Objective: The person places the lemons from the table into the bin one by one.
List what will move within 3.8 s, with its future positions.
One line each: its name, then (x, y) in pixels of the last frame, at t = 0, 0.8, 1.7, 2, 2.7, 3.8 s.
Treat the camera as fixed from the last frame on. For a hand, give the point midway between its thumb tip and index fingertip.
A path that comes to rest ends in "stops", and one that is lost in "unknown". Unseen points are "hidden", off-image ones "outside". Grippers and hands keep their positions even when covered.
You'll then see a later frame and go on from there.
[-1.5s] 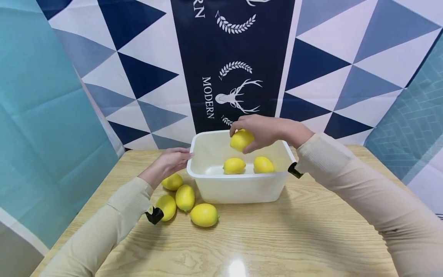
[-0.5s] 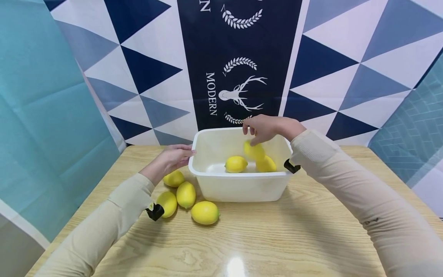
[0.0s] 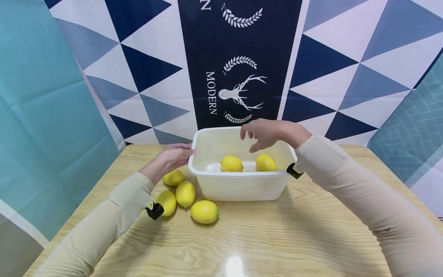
right hand: (254, 147) (233, 171) (247, 175) (261, 169) (284, 149) (298, 136)

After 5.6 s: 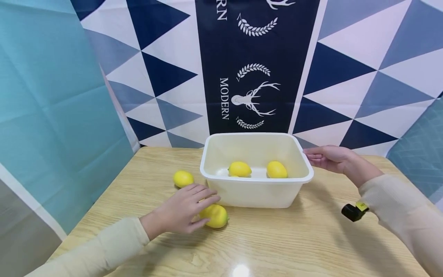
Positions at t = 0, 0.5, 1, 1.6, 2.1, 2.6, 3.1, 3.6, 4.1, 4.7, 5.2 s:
yellow lemon: (214, 215) (214, 215) (214, 215) (215, 215) (216, 215) (217, 225) (217, 228) (222, 224) (229, 204) (233, 163) (239, 147)
left hand: (221, 209) (227, 216) (228, 216) (230, 218) (230, 219) (230, 228) (227, 232) (232, 227) (240, 208) (244, 169) (249, 153)

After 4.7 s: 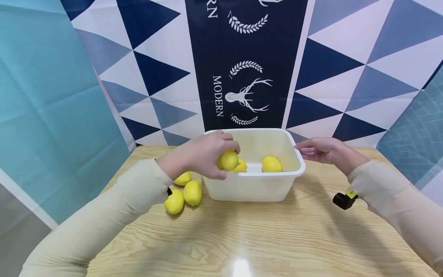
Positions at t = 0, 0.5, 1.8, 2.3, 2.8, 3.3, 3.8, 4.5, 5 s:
yellow lemon: (228, 160) (233, 144) (251, 146) (255, 172) stops
left hand: (239, 165) (243, 149) (267, 144) (253, 142) (224, 149) (204, 157) (193, 172) (182, 200) (176, 203)

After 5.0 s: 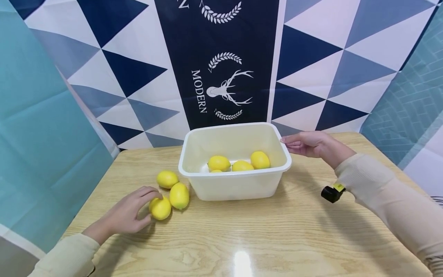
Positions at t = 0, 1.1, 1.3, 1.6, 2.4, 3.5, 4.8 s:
yellow lemon: (160, 207) (156, 212) (152, 217) (151, 219) (155, 205) (160, 180) (196, 142)
left hand: (163, 206) (170, 211) (167, 217) (165, 222) (169, 207) (174, 184) (208, 147)

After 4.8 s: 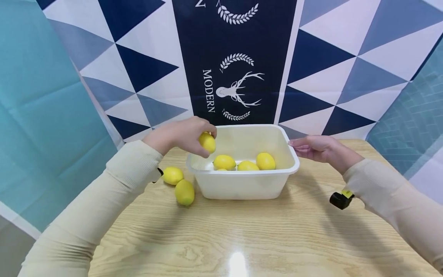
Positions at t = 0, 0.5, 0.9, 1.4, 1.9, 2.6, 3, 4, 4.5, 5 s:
yellow lemon: (206, 142) (223, 138) (236, 135) (238, 147) (231, 165) stops
left hand: (218, 148) (233, 143) (247, 141) (254, 145) (231, 133) (189, 152) (187, 168) (191, 197) (194, 199) (192, 203)

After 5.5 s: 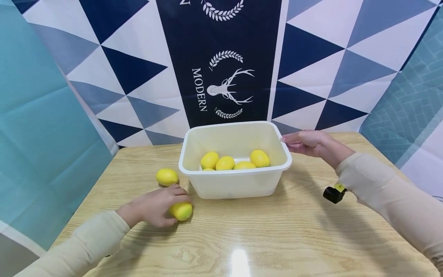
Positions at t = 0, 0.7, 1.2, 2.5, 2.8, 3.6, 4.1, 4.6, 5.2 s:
yellow lemon: (181, 209) (185, 219) (188, 218) (198, 174) (200, 160) (211, 149) (213, 149) (211, 169) (211, 169)
left hand: (191, 210) (196, 223) (198, 221) (210, 179) (211, 165) (222, 154) (223, 154) (217, 155) (192, 149)

